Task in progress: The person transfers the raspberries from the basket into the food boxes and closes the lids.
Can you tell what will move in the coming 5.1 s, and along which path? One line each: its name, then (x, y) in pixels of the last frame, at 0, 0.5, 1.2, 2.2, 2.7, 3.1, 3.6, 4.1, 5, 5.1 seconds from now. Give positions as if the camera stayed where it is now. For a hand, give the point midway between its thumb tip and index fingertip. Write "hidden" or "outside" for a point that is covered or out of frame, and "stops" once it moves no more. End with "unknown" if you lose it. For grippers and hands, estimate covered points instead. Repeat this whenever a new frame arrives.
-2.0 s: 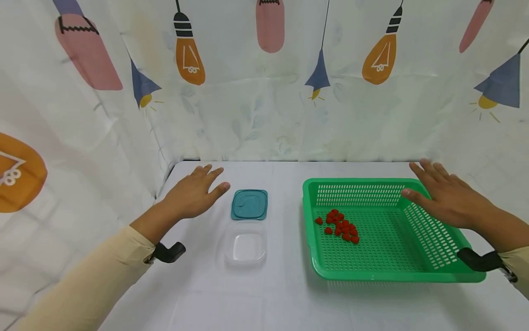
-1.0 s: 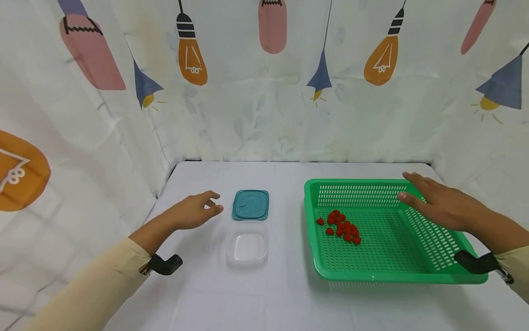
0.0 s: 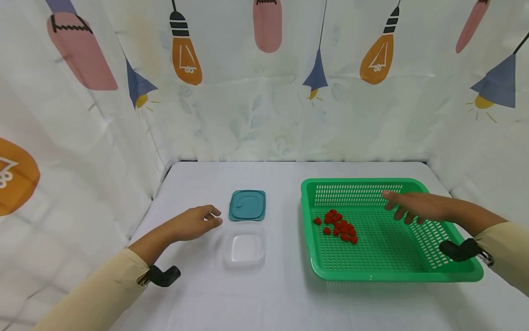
left hand: (212, 220) (212, 225) (212, 237) (216, 236) stops
right hand: (381, 206) (372, 214) (366, 220) (360, 233) (359, 234) (356, 236) (355, 239) (352, 241) stops

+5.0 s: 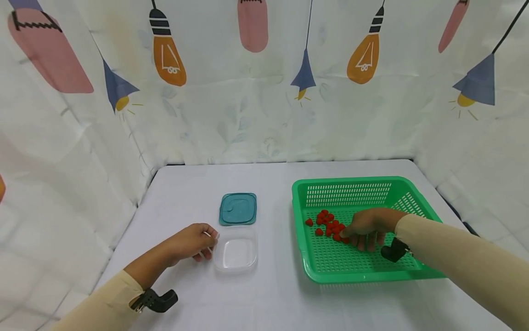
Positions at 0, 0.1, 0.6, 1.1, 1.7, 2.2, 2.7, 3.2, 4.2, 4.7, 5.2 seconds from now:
red raspberry: (345, 241) (345, 241) (345, 241) (345, 241) (345, 241) (345, 240) (343, 241) (344, 239) (343, 208) (338, 193) (327, 188)
right hand: (342, 243) (342, 243) (342, 243) (342, 243) (342, 243) (341, 242) (340, 244) (341, 240) (337, 211) (332, 196) (321, 190)

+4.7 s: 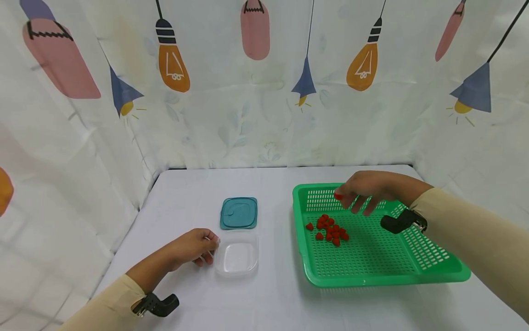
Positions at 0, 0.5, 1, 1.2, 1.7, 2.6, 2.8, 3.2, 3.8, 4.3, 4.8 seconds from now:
red raspberry: (338, 197) (327, 192) (313, 192) (307, 193) (294, 197) (271, 209) (268, 210) (259, 216) (248, 226) (249, 256) (249, 256)
right hand: (332, 199) (321, 193) (307, 195) (301, 196) (287, 199) (263, 211) (260, 213) (252, 219) (239, 229) (241, 230) (258, 218)

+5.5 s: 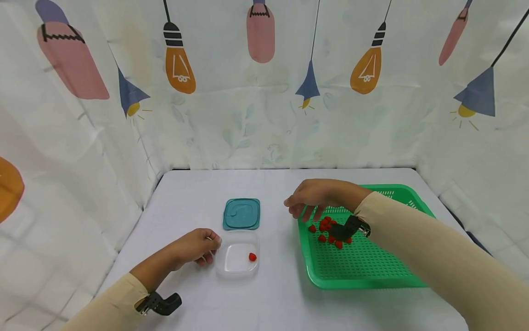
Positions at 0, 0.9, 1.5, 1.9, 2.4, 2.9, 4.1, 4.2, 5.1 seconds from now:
right hand: (281, 212) (306, 211) (322, 220) (333, 229) (342, 236) (344, 240) stops

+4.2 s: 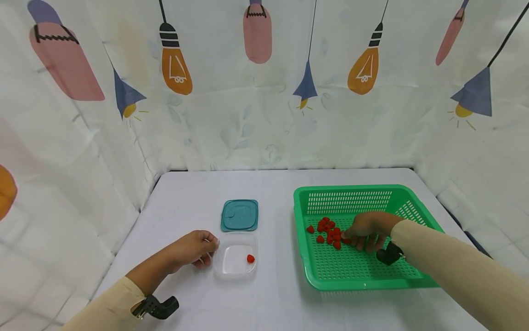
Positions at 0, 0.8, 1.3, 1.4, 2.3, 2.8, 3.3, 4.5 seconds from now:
red raspberry: (346, 241) (345, 243) (346, 242) (346, 243) (346, 239) (343, 226) (337, 215) (323, 194)
right hand: (343, 243) (343, 242) (342, 243) (342, 243) (343, 239) (338, 228) (332, 216) (317, 196)

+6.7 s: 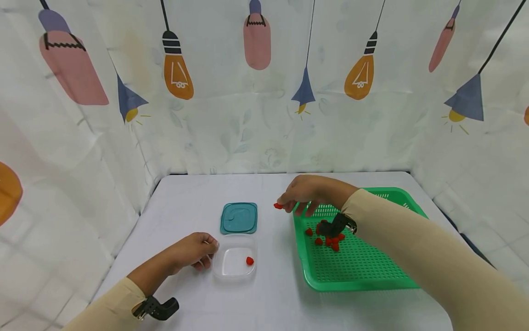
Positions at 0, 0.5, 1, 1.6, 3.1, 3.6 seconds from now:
red raspberry: (278, 206) (271, 212) (262, 218) (252, 223) (226, 273) (226, 273)
right hand: (274, 208) (266, 213) (256, 219) (245, 226) (262, 210) (289, 209)

